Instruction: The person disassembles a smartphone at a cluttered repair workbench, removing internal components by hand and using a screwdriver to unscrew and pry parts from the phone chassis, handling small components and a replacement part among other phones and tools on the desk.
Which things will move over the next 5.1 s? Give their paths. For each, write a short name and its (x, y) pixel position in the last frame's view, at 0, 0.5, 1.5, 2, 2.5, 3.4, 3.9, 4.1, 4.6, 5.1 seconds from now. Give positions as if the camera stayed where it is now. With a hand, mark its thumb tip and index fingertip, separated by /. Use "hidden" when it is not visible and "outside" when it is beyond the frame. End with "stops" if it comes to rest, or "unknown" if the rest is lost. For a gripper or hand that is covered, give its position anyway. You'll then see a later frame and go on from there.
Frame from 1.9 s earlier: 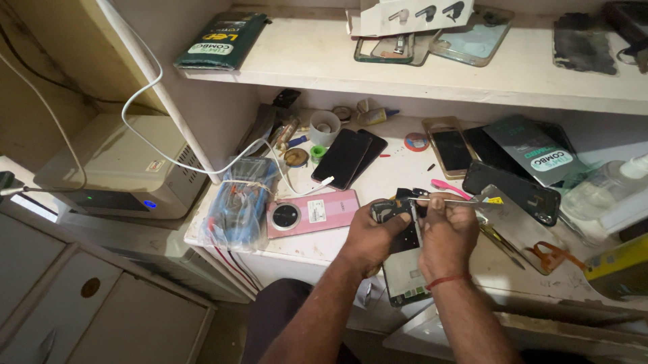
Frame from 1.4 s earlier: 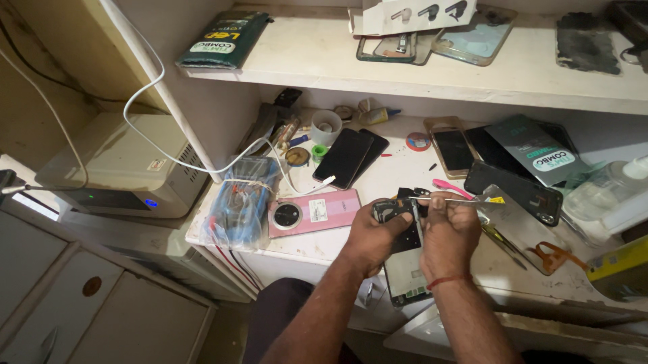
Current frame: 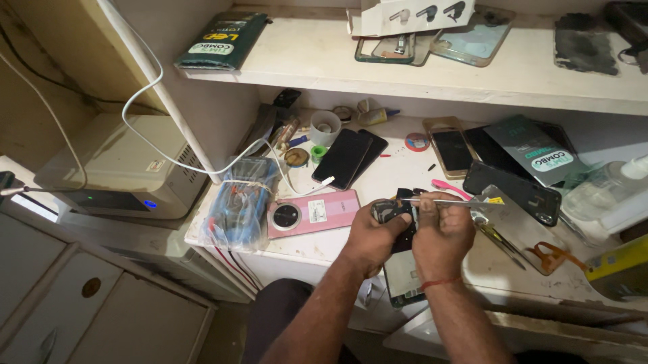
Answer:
metal tweezers: (452, 202) (463, 206) (453, 200) (450, 199) (458, 204) (448, 197) (455, 203) (453, 206) (449, 231) (449, 226)
right hand: (424, 200)/(425, 197) (436, 204)/(438, 203) (426, 200)/(426, 199) (421, 198)/(424, 197) (434, 202)/(436, 200) (423, 198)/(423, 195) (428, 201)/(427, 197) (432, 205)/(425, 201) (437, 214)/(432, 207) (435, 209)/(424, 206)

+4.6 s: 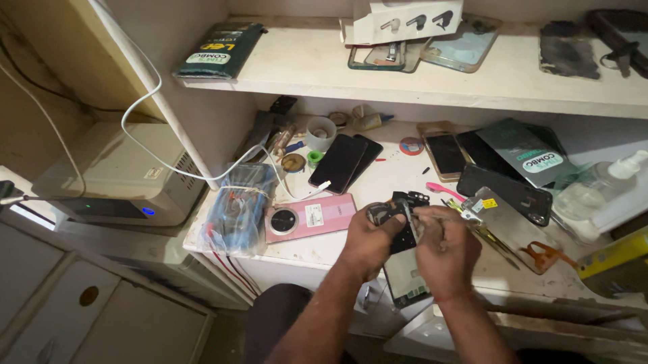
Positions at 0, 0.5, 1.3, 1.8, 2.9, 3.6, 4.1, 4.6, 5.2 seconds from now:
opened smartphone chassis: (400, 252) (403, 251) (397, 244) (401, 247) (401, 246) (402, 246) (399, 240) (397, 226) (397, 230)
metal tweezers: (443, 233) (444, 227) (478, 251) (507, 248) (441, 200) (449, 240) (505, 265) (499, 274) (488, 218)
left hand: (404, 220)/(403, 216) (402, 217)/(402, 215) (396, 214)/(395, 208) (397, 213)/(398, 207) (398, 212)/(398, 207) (397, 211)/(397, 207) (392, 207)/(392, 201) (378, 198)/(382, 194) (390, 212)/(383, 196)
right hand: (431, 216)/(426, 209) (429, 212)/(419, 209) (448, 252)/(446, 246) (493, 245)/(484, 245) (429, 214)/(431, 212) (435, 268)/(446, 254) (520, 253)/(491, 259) (462, 266)/(468, 254) (459, 233)/(458, 237)

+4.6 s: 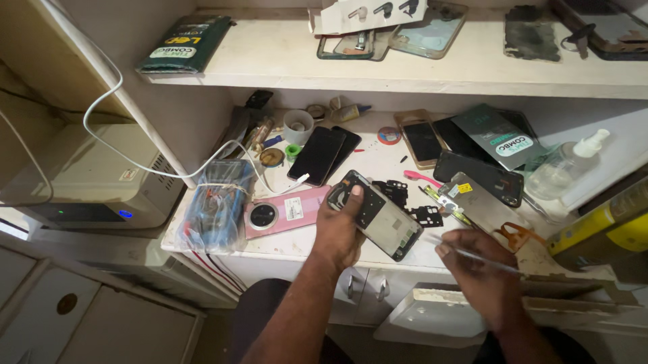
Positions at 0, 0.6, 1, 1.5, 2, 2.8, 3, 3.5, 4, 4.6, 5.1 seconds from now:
metal tweezers: (476, 257) (465, 203) (456, 202) (448, 201) (451, 199) (442, 199) (444, 199) (439, 204) (453, 200) (448, 199) (442, 205)
left hand: (358, 189)/(361, 185) (370, 202)/(363, 187) (370, 201)/(362, 187) (371, 200)/(362, 188) stops
right hand: (441, 251)/(447, 239) (438, 220)/(438, 224) (430, 222)/(432, 224) (432, 223)/(429, 223) (428, 220)/(429, 221) (428, 221)/(425, 224) (429, 223)/(426, 224) (421, 228)/(420, 230) (431, 219)/(428, 224) (428, 221)/(426, 226) (422, 227)/(421, 233)

